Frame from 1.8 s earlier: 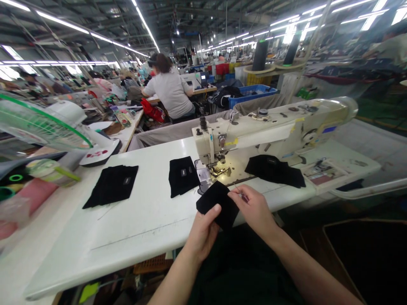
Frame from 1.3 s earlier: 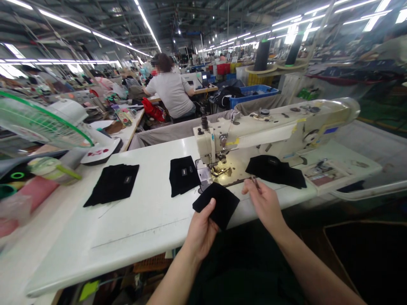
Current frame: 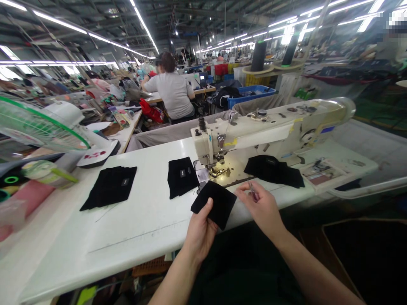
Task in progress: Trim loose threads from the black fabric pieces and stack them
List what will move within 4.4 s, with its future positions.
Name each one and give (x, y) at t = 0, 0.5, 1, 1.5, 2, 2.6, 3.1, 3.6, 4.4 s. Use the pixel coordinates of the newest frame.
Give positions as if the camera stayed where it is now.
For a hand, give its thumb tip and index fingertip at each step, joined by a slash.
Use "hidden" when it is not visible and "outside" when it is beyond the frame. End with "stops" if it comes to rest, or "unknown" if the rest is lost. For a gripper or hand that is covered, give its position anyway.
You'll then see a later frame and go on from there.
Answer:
black fabric piece: (214, 202) (212, 202) (209, 201) (212, 201) (215, 205) (213, 203) (210, 204) (213, 203) (231, 224)
small thread snips: (253, 192) (249, 192) (236, 195) (239, 190) (240, 195) (257, 184) (259, 184) (259, 182) (248, 200)
left hand: (214, 198)/(212, 189) (221, 207)/(207, 189) (221, 206)/(208, 191) (222, 207)/(211, 193) (225, 211)/(215, 194) (222, 209)/(210, 191) (220, 209)/(208, 190) (223, 212)/(218, 194) (230, 207)/(231, 204)
right hand: (238, 189)/(240, 195) (241, 188)/(238, 190) (234, 197)/(230, 189) (236, 194)/(234, 186) (232, 192)/(233, 197) (244, 184)/(242, 194) (247, 184)/(251, 198) (246, 187)/(247, 194) (235, 206)/(234, 197)

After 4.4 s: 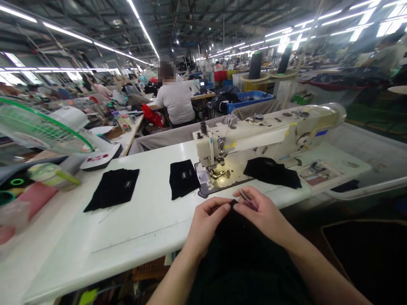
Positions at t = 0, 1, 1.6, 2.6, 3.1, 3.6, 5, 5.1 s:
black fabric piece with label: (184, 179) (184, 179) (184, 179) (177, 177) (180, 183) (182, 193) (195, 207) (195, 206)
small thread snips: (247, 199) (256, 187) (245, 206) hidden hidden hidden (234, 189) (234, 189)
left hand: (230, 205)/(231, 203) (230, 202)/(228, 206) (222, 196)/(221, 200) (183, 190)/(185, 191) (181, 193)/(184, 193) (203, 212)/(207, 204) (178, 204)/(175, 193) (177, 205)/(173, 194)
right hand: (234, 204)/(233, 196) (244, 190)/(245, 199) (234, 211)/(238, 210) (245, 185)/(242, 188) (226, 207)/(220, 205) unknown

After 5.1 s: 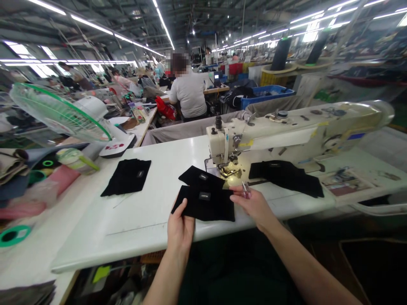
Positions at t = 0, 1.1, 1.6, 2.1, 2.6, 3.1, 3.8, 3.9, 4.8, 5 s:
black fabric piece with label: (205, 203) (209, 206) (208, 207) (208, 204) (199, 212) (194, 216) (194, 218) (199, 217) (196, 217) (194, 217)
small thread snips: (246, 190) (249, 188) (249, 187) (250, 186) (231, 243) (218, 258) (219, 213) (214, 213) (229, 204) (228, 204)
left hand: (186, 199)/(182, 188) (182, 196)/(182, 195) (181, 196)/(180, 199) (182, 195)/(183, 196) (167, 193)/(168, 194) (169, 192)/(168, 191) (177, 189)/(184, 191) (187, 191)/(192, 189) (175, 189)/(175, 187) (173, 190)/(174, 187)
right hand: (231, 196)/(229, 189) (232, 195)/(233, 189) (233, 192)/(235, 191) (233, 192)/(234, 188) (224, 238)/(211, 244) (216, 250)/(202, 253) (204, 217)/(210, 228) (201, 224)/(205, 216) (211, 214)/(211, 209) (210, 213)/(210, 209)

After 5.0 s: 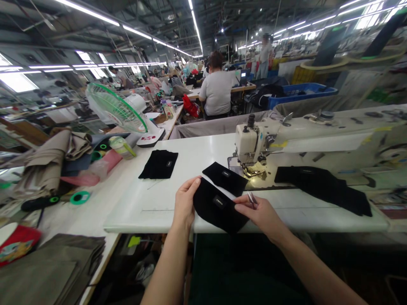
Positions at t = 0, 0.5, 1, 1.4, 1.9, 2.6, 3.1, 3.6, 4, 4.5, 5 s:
black fabric piece with label: (218, 208) (220, 211) (215, 206) (209, 202) (206, 201) (178, 174) (171, 161) stops
black fabric piece with label: (225, 178) (225, 178) (225, 178) (225, 178) (225, 178) (225, 178) (226, 178) (234, 197) (230, 196) (230, 195) (231, 193)
small thread snips: (252, 201) (244, 199) (240, 191) (239, 193) (239, 196) (253, 201) (252, 198) (264, 194) (262, 196) (265, 196) (268, 194)
left hand: (201, 180)/(201, 177) (207, 181)/(209, 180) (206, 188)/(215, 182) (199, 186)/(208, 180) (194, 185)/(203, 178) (180, 165)/(176, 159) (212, 166)/(209, 163) (224, 183)/(223, 179) (217, 172)/(217, 174) (213, 172)/(214, 173) (211, 171)/(210, 174)
right hand: (234, 207)/(233, 203) (228, 203)/(229, 206) (225, 197)/(223, 197) (225, 203)/(223, 199) (228, 205)/(225, 203) (237, 203)/(236, 205) (239, 197)/(239, 208) (249, 193)/(250, 187) (248, 201)/(246, 198) (252, 200)/(248, 195) (253, 201)/(249, 193)

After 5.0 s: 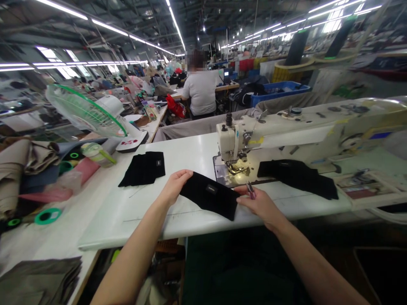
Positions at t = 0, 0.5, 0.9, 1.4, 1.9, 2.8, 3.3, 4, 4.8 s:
black fabric piece with label: (209, 195) (209, 201) (202, 209) (202, 207) (201, 218) (193, 220) (189, 217) (185, 205) (187, 201)
small thread snips: (251, 191) (251, 188) (247, 190) (248, 191) (243, 194) (218, 194) (217, 205) (208, 240) (209, 237)
left hand: (195, 173)/(194, 177) (189, 183)/(189, 186) (182, 191)/(182, 196) (183, 191)/(181, 196) (188, 196)/(188, 200) (186, 195)/(186, 198) (182, 195)/(181, 194) (178, 184)/(176, 183) (180, 182)/(179, 180)
right hand: (237, 199)/(234, 191) (236, 193)/(236, 192) (232, 194)/(232, 194) (232, 195)/(234, 195) (229, 200)/(233, 202) (208, 204)/(212, 206) (210, 216)/(211, 212) (207, 227)/(196, 222) (210, 224)/(198, 221)

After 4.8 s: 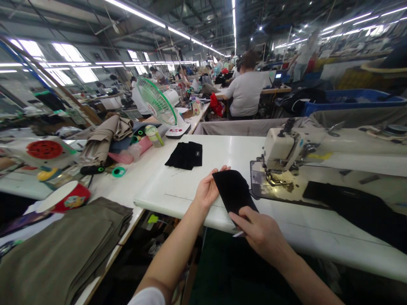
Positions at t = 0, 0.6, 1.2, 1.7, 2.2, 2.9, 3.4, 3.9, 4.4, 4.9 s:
black fabric piece with label: (234, 192) (232, 198) (232, 195) (232, 194) (229, 199) (225, 200) (224, 200) (223, 199) (223, 200) (240, 216)
small thread snips: (239, 234) (271, 209) (277, 204) (276, 205) (268, 212) (265, 211) (265, 210) (267, 209) (268, 210) (268, 201)
left hand: (219, 174)/(218, 171) (219, 168)/(220, 168) (218, 167)/(219, 171) (219, 166)/(220, 169) (218, 166)/(220, 169) (209, 180)/(217, 171) (207, 180)/(215, 172) (206, 180)/(214, 171) (206, 181)/(215, 172) (227, 192)/(240, 187)
right hand: (242, 222)/(230, 214) (252, 204)/(253, 203) (256, 203)/(258, 199) (256, 204)/(259, 201) (249, 211)/(252, 209) (249, 207)/(250, 215) (249, 207)/(249, 215) (250, 207)/(250, 217) (251, 207)/(250, 218) (251, 200)/(249, 202)

